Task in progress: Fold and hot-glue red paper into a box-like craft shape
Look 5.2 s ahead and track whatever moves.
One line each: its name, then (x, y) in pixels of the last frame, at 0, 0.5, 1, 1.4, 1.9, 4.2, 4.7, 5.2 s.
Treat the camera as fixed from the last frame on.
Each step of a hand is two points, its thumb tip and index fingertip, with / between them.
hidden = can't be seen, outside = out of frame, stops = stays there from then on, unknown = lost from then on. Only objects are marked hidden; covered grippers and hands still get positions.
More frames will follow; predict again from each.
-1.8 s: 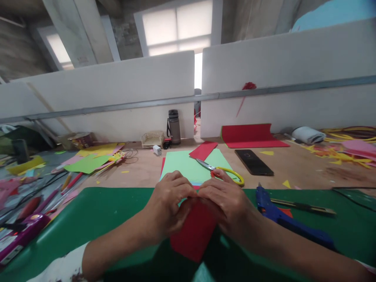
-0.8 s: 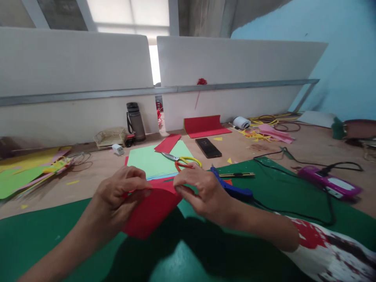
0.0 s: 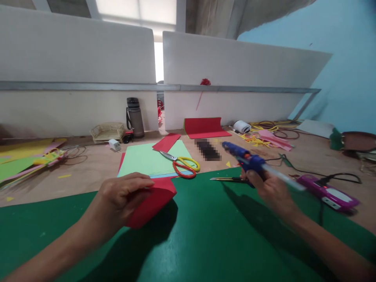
folded red paper: (152, 201) (148, 206) (151, 205) (149, 215) (148, 217) (155, 210) stops
blue hot glue gun: (250, 161) (226, 172) (214, 183) (215, 184) (215, 187) hidden (219, 192) (222, 190)
left hand: (147, 190)/(156, 190) (147, 188)/(155, 178) (150, 189)/(152, 175) (153, 193)/(149, 184) (156, 196)/(148, 188) (149, 199)/(153, 205) (152, 199)/(155, 206) (154, 196)/(150, 201)
right hand: (243, 171)/(239, 169) (223, 180)/(211, 180) (209, 198)/(194, 192) (205, 202)/(194, 203) (206, 203)/(195, 201) unknown

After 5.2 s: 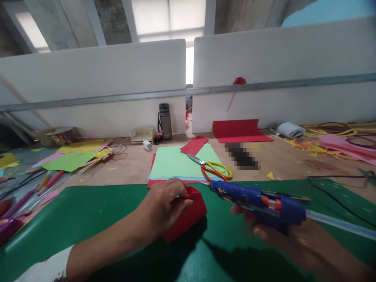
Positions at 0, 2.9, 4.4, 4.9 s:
folded red paper: (188, 215) (185, 234) (189, 232) (187, 218)
blue hot glue gun: (266, 207) (224, 190) (236, 192) (273, 204)
left hand: (188, 199)/(184, 203) (192, 204)/(194, 213) (190, 200)/(189, 211) (186, 196)/(191, 204)
right hand: (252, 229)/(237, 209) (197, 204)/(202, 201) (215, 205)/(214, 191) (303, 208)/(274, 187)

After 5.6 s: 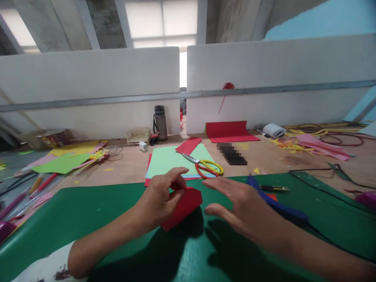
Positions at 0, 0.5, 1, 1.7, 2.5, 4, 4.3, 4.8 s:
folded red paper: (183, 207) (195, 230) (188, 218) (180, 209) (177, 200) (186, 199) (187, 201) (182, 209)
left hand: (181, 191)/(192, 173) (178, 184)/(198, 179) (190, 197)/(189, 188) (177, 195)/(178, 195) (178, 191)/(177, 193) (176, 198)/(180, 201) (174, 200)/(183, 195) (178, 195)/(187, 193)
right hand: (209, 202)/(203, 185) (192, 185)/(195, 194) (194, 178)/(193, 183) (185, 197)/(184, 200) (183, 202)/(180, 183) (195, 209)/(189, 201) (186, 234)/(183, 187) (190, 202)/(184, 204)

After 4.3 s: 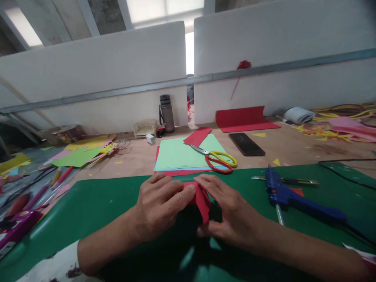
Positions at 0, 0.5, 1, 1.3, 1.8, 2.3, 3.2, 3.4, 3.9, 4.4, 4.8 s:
folded red paper: (199, 197) (193, 205) (198, 213) (195, 213) (188, 219) (187, 219) (195, 216) (199, 210) (193, 211) (194, 210) (196, 208)
left hand: (185, 197)/(194, 192) (189, 191)/(198, 189) (191, 200)/(200, 193) (197, 200)/(204, 203) (202, 196)/(189, 215) (197, 201)/(186, 210) (200, 191)/(195, 202) (197, 196)/(192, 183) (191, 191)/(192, 196) (189, 190)/(192, 196) (187, 194)/(193, 198)
right hand: (199, 232)/(194, 182) (202, 198)/(195, 200) (204, 201)/(200, 207) (204, 204)/(200, 209) (199, 210)/(197, 220) (197, 213)/(192, 218) (211, 217)/(196, 192) (216, 211)/(197, 189) (213, 208)/(200, 201) (215, 206)/(199, 200) (213, 205)/(197, 199)

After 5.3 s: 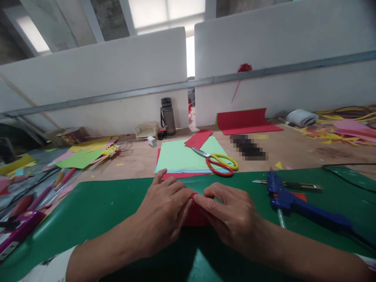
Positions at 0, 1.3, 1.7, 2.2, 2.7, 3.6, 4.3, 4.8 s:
folded red paper: (194, 214) (199, 210) (200, 211) (197, 214) (196, 220) (206, 210) stops
left hand: (189, 201)/(194, 205) (190, 204)/(196, 205) (192, 206)/(196, 206) (190, 201)/(193, 210) (187, 204)/(181, 219) (200, 205)/(199, 220) (199, 214)/(205, 215) (200, 207)/(203, 214)
right hand: (207, 206)/(195, 202) (207, 207)/(206, 211) (206, 204)/(206, 211) (208, 210)/(203, 216) (208, 217)/(204, 224) (217, 206)/(212, 216) (214, 204)/(212, 214) (213, 205)/(211, 216)

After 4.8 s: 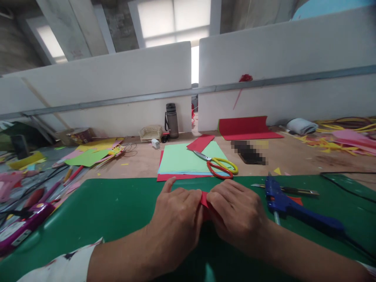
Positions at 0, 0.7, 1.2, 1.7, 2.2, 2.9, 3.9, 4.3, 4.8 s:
folded red paper: (204, 204) (203, 209) (200, 212) (197, 206) (197, 207) (193, 212) (195, 214) (193, 213) (192, 208)
left hand: (200, 202)/(203, 209) (192, 189)/(200, 194) (191, 193)/(200, 201) (188, 189)/(192, 193) (195, 202)/(198, 193) (190, 195)/(193, 199) (194, 196)/(197, 204) (194, 196)/(198, 205) (187, 193)/(196, 193)
right hand: (212, 201)/(210, 211) (210, 194)/(206, 190) (204, 197)/(204, 202) (203, 192)/(204, 200) (204, 192)/(205, 200) (201, 197)/(201, 203) (202, 197)/(200, 205) (202, 198)/(201, 207) (207, 193)/(206, 202)

